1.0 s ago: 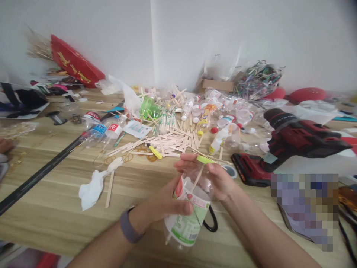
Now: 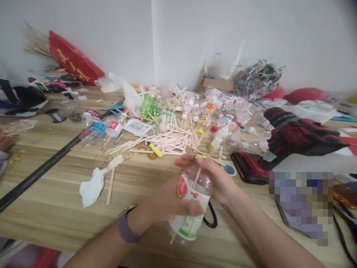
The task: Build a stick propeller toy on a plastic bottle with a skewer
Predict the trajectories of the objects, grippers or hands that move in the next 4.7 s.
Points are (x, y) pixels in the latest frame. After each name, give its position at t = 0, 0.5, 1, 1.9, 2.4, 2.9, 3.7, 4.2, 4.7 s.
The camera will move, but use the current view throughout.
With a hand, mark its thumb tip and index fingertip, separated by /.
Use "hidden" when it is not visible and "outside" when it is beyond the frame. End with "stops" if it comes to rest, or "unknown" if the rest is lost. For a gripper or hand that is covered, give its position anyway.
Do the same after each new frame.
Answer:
plastic bottle propeller toy with fruit label and skewer: (191, 201) (179, 177) (175, 168) (177, 173) (182, 180) (183, 177) (180, 172) (180, 172) (182, 174)
thin green string: hidden hidden hidden hidden (191, 191) (205, 195) (192, 186) (205, 194) (229, 206)
left hand: (213, 212)/(210, 189) (190, 173)/(191, 164) (182, 171)/(173, 158) (184, 176)/(174, 154) (188, 189)/(185, 163) (195, 197)/(180, 162) (192, 185)/(173, 156) (191, 183)/(172, 156) (191, 182)/(174, 156)
right hand: (194, 157)/(182, 157) (197, 147)/(186, 153) (185, 196)/(186, 201) (187, 197)/(182, 203) (194, 198)/(189, 182) (220, 204)/(211, 185) (201, 207)/(200, 192) (218, 196)/(217, 211) (248, 207)/(245, 219)

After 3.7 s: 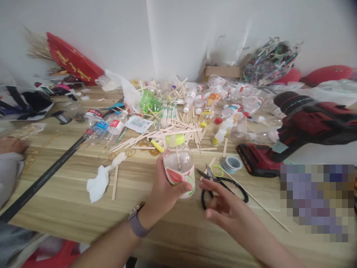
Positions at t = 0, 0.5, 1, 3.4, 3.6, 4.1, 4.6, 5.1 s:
yellow rubber band: hidden hidden hidden hidden hidden (176, 258) (176, 236) (175, 221)
thin green string: (195, 181) (209, 189) (234, 201) (242, 209) stops
left hand: (192, 182)/(173, 151) (191, 179)/(172, 151) (191, 178)/(175, 152) (225, 198)/(229, 209) (245, 204)/(242, 205) (166, 234)/(161, 248) unknown
right hand: (204, 203)/(203, 187) (220, 192)/(220, 206) (254, 203)/(251, 214) (184, 193)/(185, 205) (180, 199)/(181, 208) (180, 195)/(173, 203) (177, 194)/(171, 202) (179, 196)/(173, 204)

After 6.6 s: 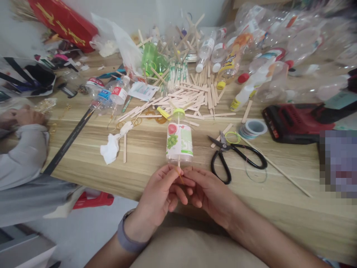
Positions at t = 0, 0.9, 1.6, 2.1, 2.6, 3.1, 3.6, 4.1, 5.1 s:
plastic bottle propeller toy with fruit label and skewer: (179, 139) (176, 142) (177, 144) (179, 144) (179, 143) (176, 144) (176, 143) (173, 145) (171, 148)
yellow rubber band: (182, 181) (178, 179) (176, 179) (173, 172) (177, 178) (172, 179) (175, 180) (176, 178) (172, 179)
left hand: (184, 166)/(182, 175) (178, 169)/(176, 180) (179, 173)/(178, 187) (158, 177)/(168, 178) (173, 178)/(164, 187) (180, 173)/(175, 187) (180, 174)/(175, 181) (176, 177)/(171, 182) (175, 177)/(173, 192)
right hand: (181, 170)/(184, 182) (181, 191)/(170, 186) (171, 169)/(178, 191) (177, 170)/(177, 180) (178, 170)/(178, 181) (175, 173)/(173, 191) (172, 180)/(176, 187) (189, 175)/(191, 181) (170, 180)/(171, 193)

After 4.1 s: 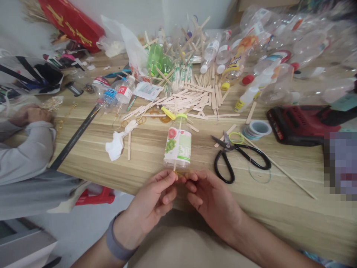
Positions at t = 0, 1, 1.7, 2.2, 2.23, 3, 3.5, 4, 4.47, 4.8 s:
plastic bottle propeller toy with fruit label and skewer: (178, 144) (175, 146) (174, 146) (174, 145) (173, 147) (172, 148) (170, 149) (182, 148) (185, 153) (177, 151)
yellow rubber band: (180, 175) (177, 176) (174, 177) (174, 178) (176, 179) (178, 177) (174, 182) (179, 181) (177, 186) (177, 183)
left hand: (181, 174)/(175, 180) (180, 174)/(177, 189) (170, 185)/(170, 186) (164, 180)/(163, 188) (166, 182)/(161, 192) (182, 177)/(176, 189) (180, 180)/(175, 187) (173, 179)/(170, 188) (176, 185)/(176, 194) (178, 180)/(178, 193)
right hand: (193, 173)/(196, 179) (175, 176)/(175, 190) (178, 172)/(184, 184) (177, 174)/(181, 185) (177, 175)/(181, 185) (179, 175)/(184, 196) (169, 187)/(177, 192) (189, 179)/(199, 197) (173, 203)/(189, 217) (176, 183)/(173, 195)

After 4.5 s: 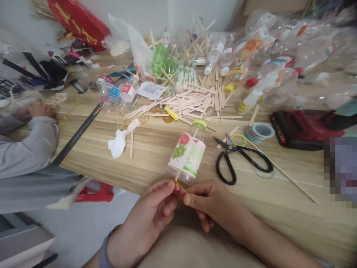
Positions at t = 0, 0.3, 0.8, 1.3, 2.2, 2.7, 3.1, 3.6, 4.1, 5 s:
plastic bottle propeller toy with fruit label and skewer: (188, 153) (180, 150) (177, 149) (178, 147) (177, 146) (173, 144) (175, 146) (170, 144) (171, 146) (176, 147)
yellow rubber band: (180, 185) (179, 182) (181, 182) (178, 177) (180, 174) (176, 171) (178, 175) (178, 173) (178, 172) (181, 178)
left hand: (179, 184)/(178, 193) (181, 179)/(180, 192) (182, 179)/(179, 195) (169, 181)/(174, 181) (187, 174)/(185, 187) (181, 171)/(176, 181) (179, 173)/(179, 184) (181, 170)/(178, 181) (184, 172)/(179, 184) (184, 177)/(180, 183)
right hand: (176, 201)/(191, 216) (179, 181)/(175, 194) (178, 175)/(185, 190) (180, 173)/(186, 185) (178, 172)/(183, 185) (176, 172)/(178, 182) (175, 175)/(183, 189) (179, 175)/(180, 182) (178, 172)/(180, 182) (183, 176)/(185, 189)

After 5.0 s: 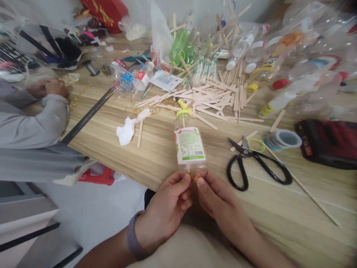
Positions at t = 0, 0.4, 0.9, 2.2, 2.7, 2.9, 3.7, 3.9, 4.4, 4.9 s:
plastic bottle propeller toy with fruit label and skewer: (189, 143) (187, 144) (197, 145) (193, 144) (182, 145) (181, 146) (181, 145) (187, 140) (197, 141) (195, 140)
yellow rubber band: (192, 176) (193, 182) (199, 180) (204, 175) (199, 172) (201, 173) (201, 173) (202, 176) (206, 174) (202, 175)
left hand: (195, 175)/(189, 181) (198, 176)/(192, 180) (200, 177)/(195, 189) (209, 174)/(204, 178) (205, 169)/(202, 175) (202, 169)/(201, 175) (211, 172)/(206, 176) (210, 171)/(205, 178) (208, 173)/(202, 184) (209, 174)/(200, 180)
right hand: (195, 175)/(194, 188) (190, 193)/(203, 212) (205, 183)/(204, 200) (211, 172)/(216, 187) (208, 167)/(212, 179) unknown

